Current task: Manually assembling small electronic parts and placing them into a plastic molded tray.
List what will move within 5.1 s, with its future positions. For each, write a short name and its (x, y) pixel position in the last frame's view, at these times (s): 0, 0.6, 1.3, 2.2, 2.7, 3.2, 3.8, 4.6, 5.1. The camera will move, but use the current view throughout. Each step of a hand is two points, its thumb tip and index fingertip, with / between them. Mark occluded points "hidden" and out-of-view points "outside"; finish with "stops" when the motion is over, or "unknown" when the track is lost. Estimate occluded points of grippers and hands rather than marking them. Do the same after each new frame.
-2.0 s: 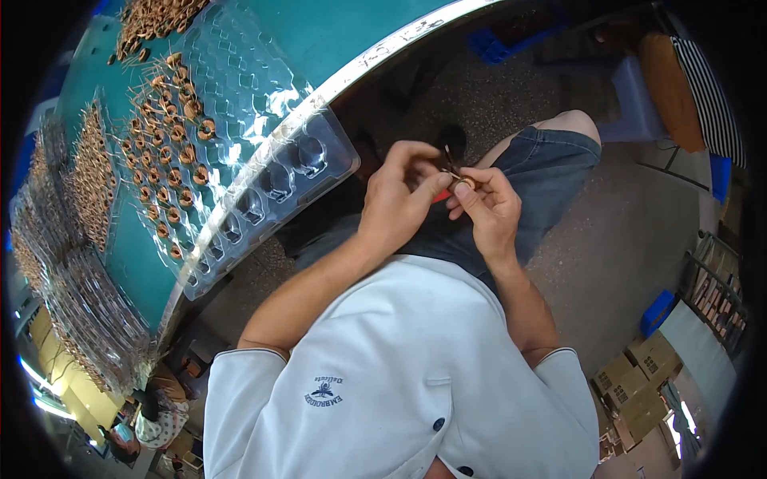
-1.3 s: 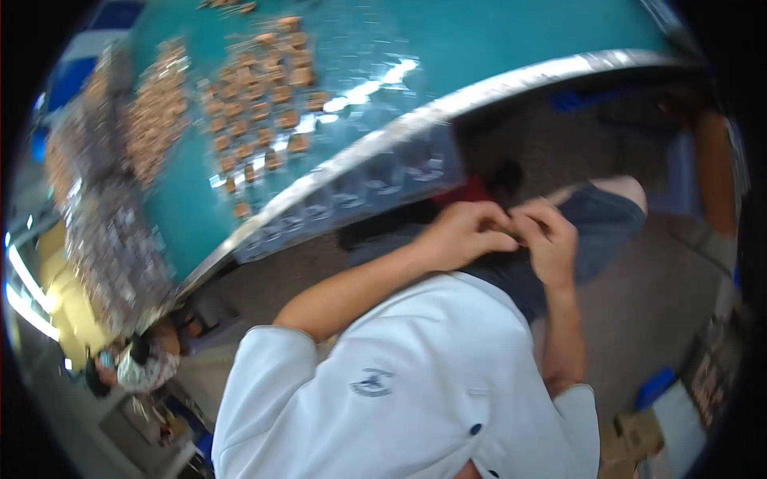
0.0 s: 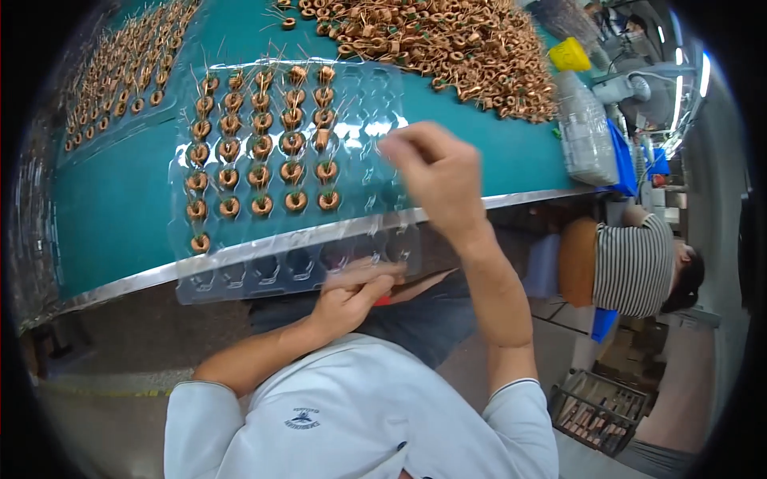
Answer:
copper wire coil with green core: hidden hidden (473, 287) (459, 302) (466, 302) (452, 306) (458, 309) (449, 298) (442, 287)
left hand: (387, 280)/(398, 271) (405, 284)/(412, 273) (455, 286)/(459, 276) (450, 291)/(446, 289) (450, 301)/(457, 288) (442, 301)/(435, 299) (449, 304)/(442, 303) (447, 296)/(441, 289) (439, 292)/(435, 285)
right hand: (387, 146)/(391, 142) (516, 123)/(518, 118) (470, 290)/(469, 274) (451, 302)/(454, 294) (470, 297)/(461, 293) (441, 309)/(447, 296) (450, 311)/(452, 299) (444, 300)/(444, 293) (438, 292)/(439, 286)

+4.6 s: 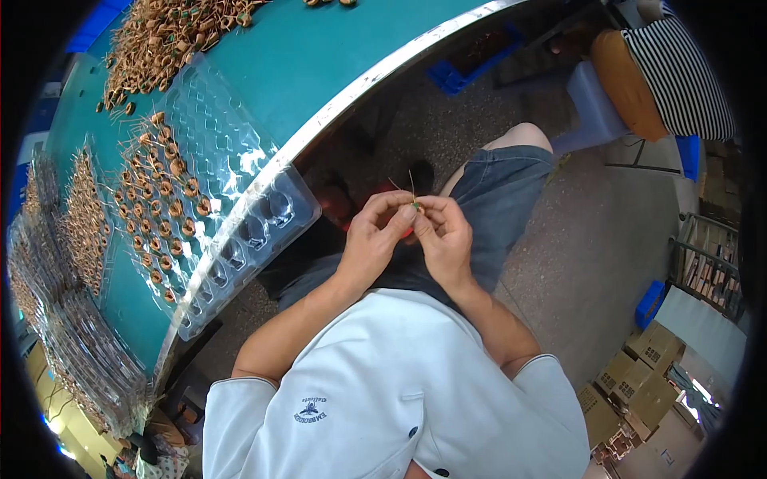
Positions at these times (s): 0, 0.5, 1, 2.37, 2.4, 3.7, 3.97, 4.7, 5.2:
copper wire coil with green core: (417, 208) (396, 202) (406, 202) (395, 208) (386, 210) (180, 283) stops
left hand: (410, 208)/(410, 200) (391, 211)/(395, 200) (396, 210)/(405, 208) (382, 219)/(391, 212) (380, 221)/(388, 213) (279, 262)/(288, 246) (277, 275)/(279, 268) (282, 298)/(284, 292) (282, 287)/(284, 272)
right hand: (414, 213)/(417, 202) (400, 208)/(402, 199) (411, 208)/(412, 200) (397, 206)/(396, 211) (397, 207)/(397, 214) (160, 279)/(157, 273) (178, 90)/(176, 81) (213, 55)/(196, 54) (125, 89)/(122, 81)

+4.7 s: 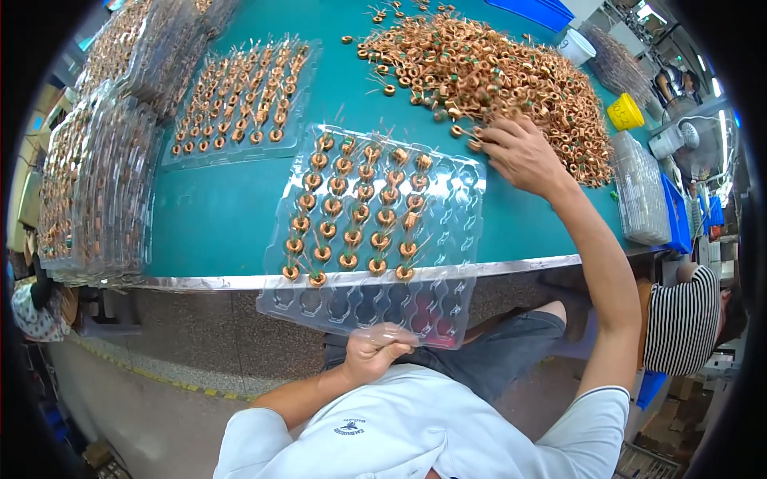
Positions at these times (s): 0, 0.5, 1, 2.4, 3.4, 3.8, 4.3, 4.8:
copper wire coil with green core: hidden hidden hidden (562, 200) (489, 339) (492, 342) stops
left hand: (408, 346)/(412, 342) (426, 341)/(432, 332) (432, 311)/(443, 308) (478, 347)/(482, 346) (482, 333)/(478, 340) (480, 335)/(479, 341) (485, 337)/(482, 337) (484, 347)/(493, 329)
right hand: (494, 161)/(488, 147) (456, 110)/(456, 99) (436, 109)/(433, 108) (559, 202)/(558, 201) (481, 343)/(487, 334) (482, 345)/(491, 338) (485, 342)/(492, 338) (499, 341)/(494, 334)

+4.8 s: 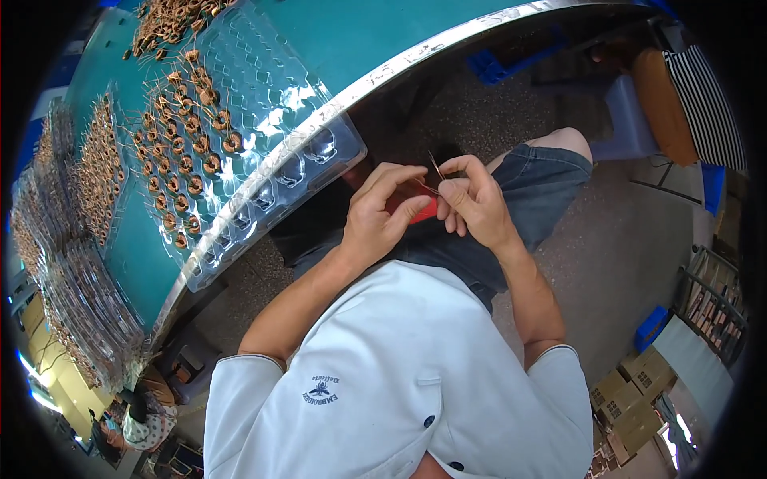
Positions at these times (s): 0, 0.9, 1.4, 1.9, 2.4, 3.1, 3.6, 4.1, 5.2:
copper wire coil with green core: (446, 192) (434, 201) (438, 199) (436, 200) (424, 214) (432, 200) (248, 192) (206, 212) (206, 212)
left hand: (426, 202)/(423, 170) (414, 191)/(415, 180) (420, 190)/(416, 189) (434, 208)/(436, 187) (424, 222)/(429, 214) (426, 206)/(431, 200) (362, 235)/(368, 200) (317, 212)/(335, 201) (405, 188)/(409, 205)
right hand: (443, 182)/(440, 174) (424, 211)/(432, 198) (429, 209)/(437, 196) (434, 210)/(442, 190) (428, 199)/(428, 194) (432, 197)/(434, 201) (227, 188)/(232, 187) (277, 21)/(283, 1) (432, 198)/(435, 176)

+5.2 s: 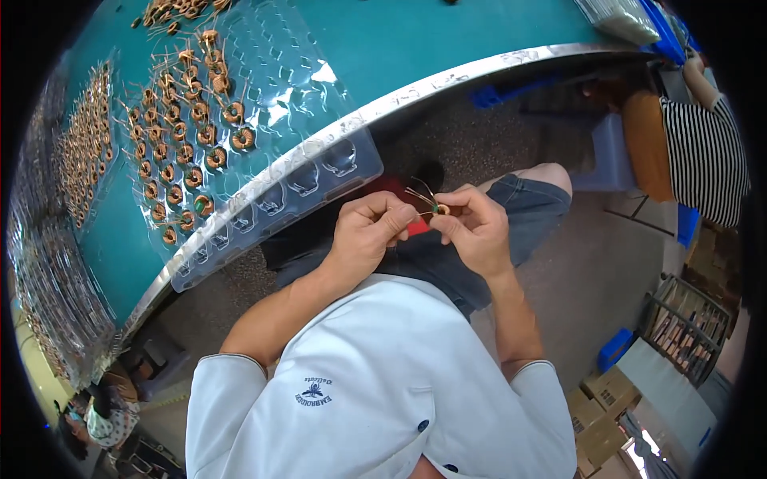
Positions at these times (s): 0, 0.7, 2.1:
left hand: (410, 208)/(411, 224) (419, 203)/(422, 209) (414, 224)/(416, 216)
right hand: (432, 220)/(437, 199) (440, 216)/(445, 202) (426, 231)/(437, 219)

